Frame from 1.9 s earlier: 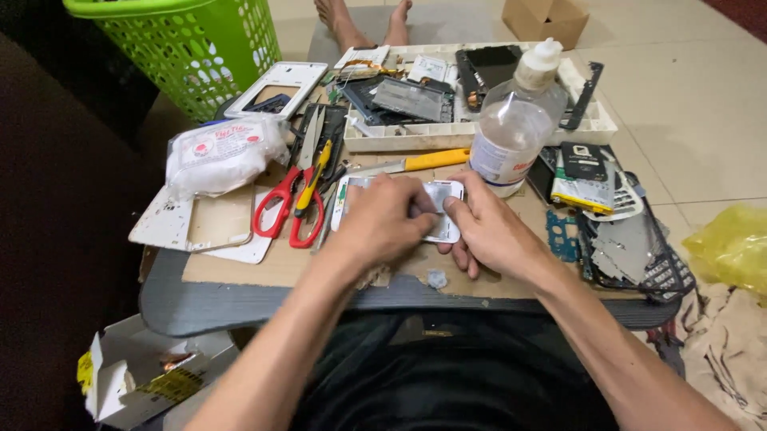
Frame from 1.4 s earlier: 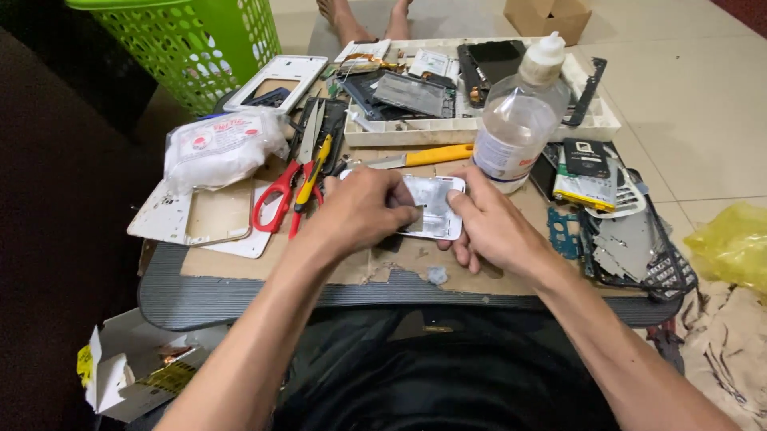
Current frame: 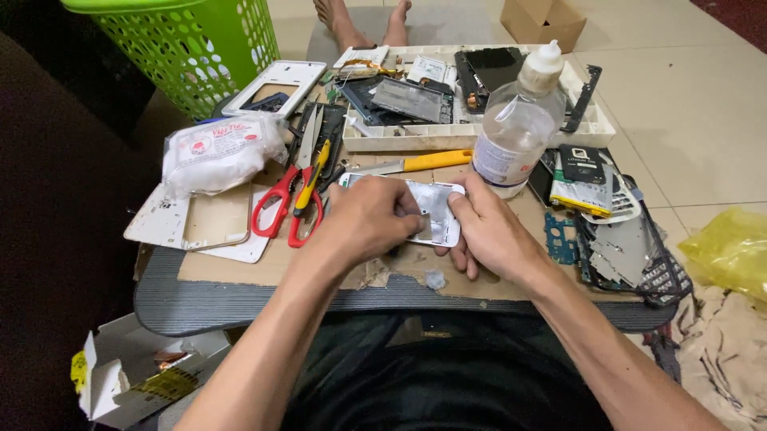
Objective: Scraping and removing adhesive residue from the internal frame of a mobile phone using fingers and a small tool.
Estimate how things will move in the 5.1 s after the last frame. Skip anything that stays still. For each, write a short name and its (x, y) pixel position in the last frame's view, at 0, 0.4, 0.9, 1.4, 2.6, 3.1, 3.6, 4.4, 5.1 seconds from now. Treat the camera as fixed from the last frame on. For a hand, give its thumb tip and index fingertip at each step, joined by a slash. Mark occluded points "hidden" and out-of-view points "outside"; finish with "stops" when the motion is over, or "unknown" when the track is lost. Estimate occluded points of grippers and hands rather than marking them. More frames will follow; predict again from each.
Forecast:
small metal scraper blade: (425, 224) (439, 231) (427, 233) (427, 232) (414, 229) (431, 225) (440, 232) stops
left hand: (410, 225)/(410, 224) (426, 231)/(427, 227) (416, 230)/(412, 228) (417, 235)/(413, 235) (403, 227)/(400, 225) (421, 225)/(416, 222) (430, 234)/(424, 232) (429, 236)/(427, 236) (429, 234)/(431, 231)

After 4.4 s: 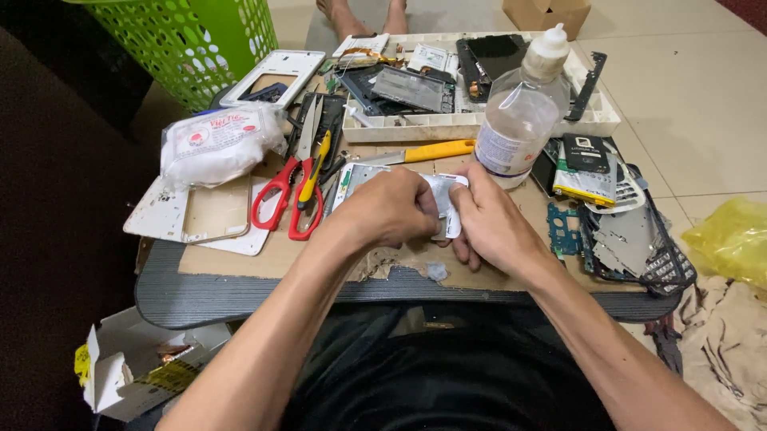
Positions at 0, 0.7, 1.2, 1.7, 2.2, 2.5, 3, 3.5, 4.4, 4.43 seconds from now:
small metal scraper blade: (440, 227) (443, 222) (445, 200) (440, 199) (440, 209) (432, 207) (434, 206) (430, 205) (437, 210) (435, 210)
left hand: (431, 231)/(429, 230) (431, 229)/(433, 226) (435, 204)/(433, 200) (432, 203)/(435, 200) (430, 214)/(431, 207) (425, 207)/(429, 201) (427, 206)/(427, 201) (420, 210)/(419, 198) (428, 214)/(422, 214) (421, 212)/(416, 212)

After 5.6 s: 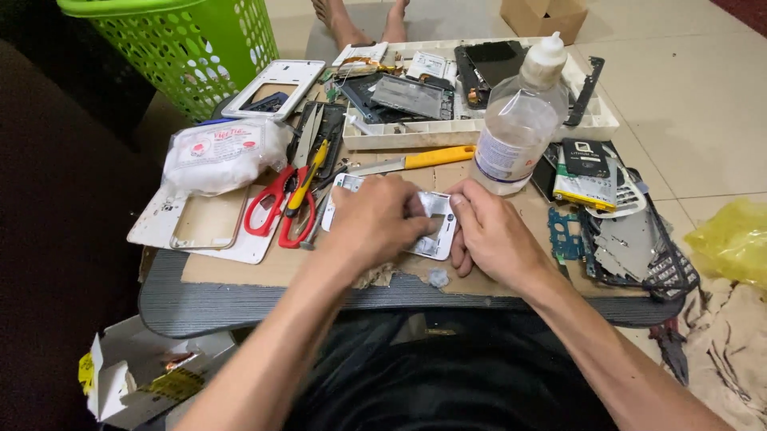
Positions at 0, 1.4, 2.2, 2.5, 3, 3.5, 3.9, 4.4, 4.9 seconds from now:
small metal scraper blade: (436, 223) (414, 207) (415, 209) (412, 209) (433, 201) (421, 194) (433, 204) (414, 207) hidden
left hand: (428, 231)/(418, 229) (408, 212)/(402, 211) (407, 212)/(400, 214) (405, 211)/(402, 214) (430, 210)/(424, 209) (415, 207)/(411, 209) (428, 211)/(422, 213) (408, 202)/(410, 201) (432, 209)/(416, 215)

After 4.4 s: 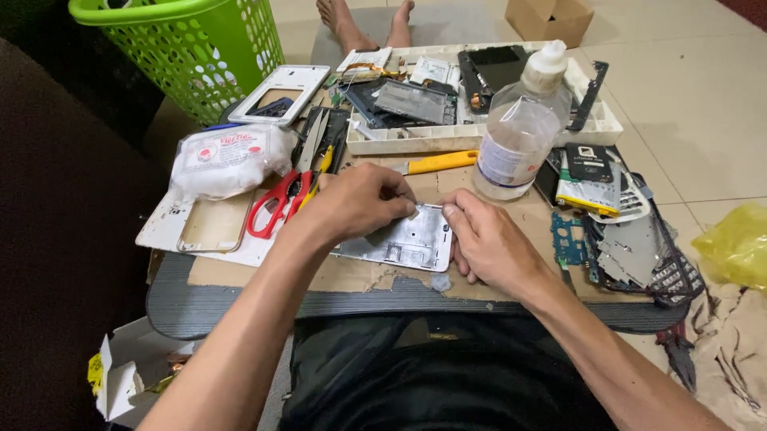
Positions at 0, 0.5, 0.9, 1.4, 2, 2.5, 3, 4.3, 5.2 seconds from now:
left hand: (408, 208)/(410, 207) (432, 215)/(416, 221) (423, 219)/(418, 218) (415, 195)/(404, 194) (424, 202)/(406, 195) (410, 194)/(398, 200) (416, 198)/(400, 201) (424, 196)/(406, 202) (402, 184)/(406, 186)
right hand: (451, 211)/(436, 220) (451, 211)/(435, 218) (454, 212)/(436, 220) (439, 228)/(435, 231) (439, 232)/(438, 237) (439, 233)/(432, 241) (437, 232)/(433, 242) (440, 233)/(437, 244) (451, 222)/(454, 208)

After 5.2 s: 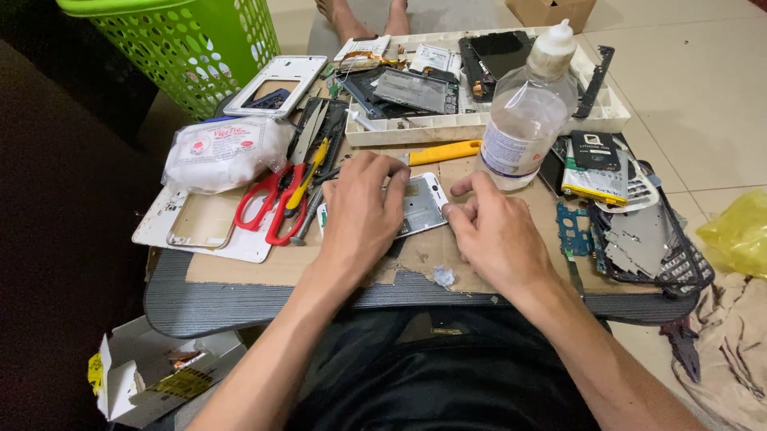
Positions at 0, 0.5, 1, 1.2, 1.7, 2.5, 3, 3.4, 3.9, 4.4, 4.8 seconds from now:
left hand: (403, 172)/(406, 175) (421, 214)/(423, 197) (434, 227)/(428, 209) (429, 218)/(424, 200) (439, 210)/(419, 197) (443, 200)/(421, 198) (442, 203)/(420, 195) (440, 214)/(426, 201) (436, 204)/(424, 200) (430, 204)/(423, 189) (436, 209)/(429, 195)
right hand: (453, 211)/(456, 198) (438, 217)/(437, 196) (439, 222)/(434, 194) (440, 225)/(436, 197) (449, 228)/(435, 201) (452, 236)/(440, 201) (446, 232)/(437, 197) (451, 229)/(435, 198) (448, 231)/(437, 201) (442, 221)/(438, 194) (440, 224)/(435, 195)

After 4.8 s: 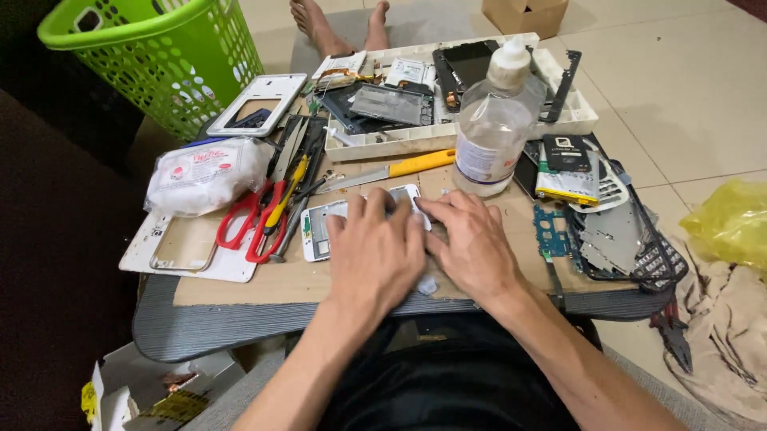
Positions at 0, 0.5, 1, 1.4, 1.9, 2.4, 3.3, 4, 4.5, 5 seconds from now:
left hand: (414, 219)/(409, 206) (415, 224)/(408, 205) (395, 206)/(398, 205) (402, 216)/(399, 220) (386, 196)/(384, 202) (394, 201)/(379, 223) (377, 201)/(361, 226) (379, 202)/(362, 228) (394, 215)/(372, 238) (410, 227)/(398, 241)

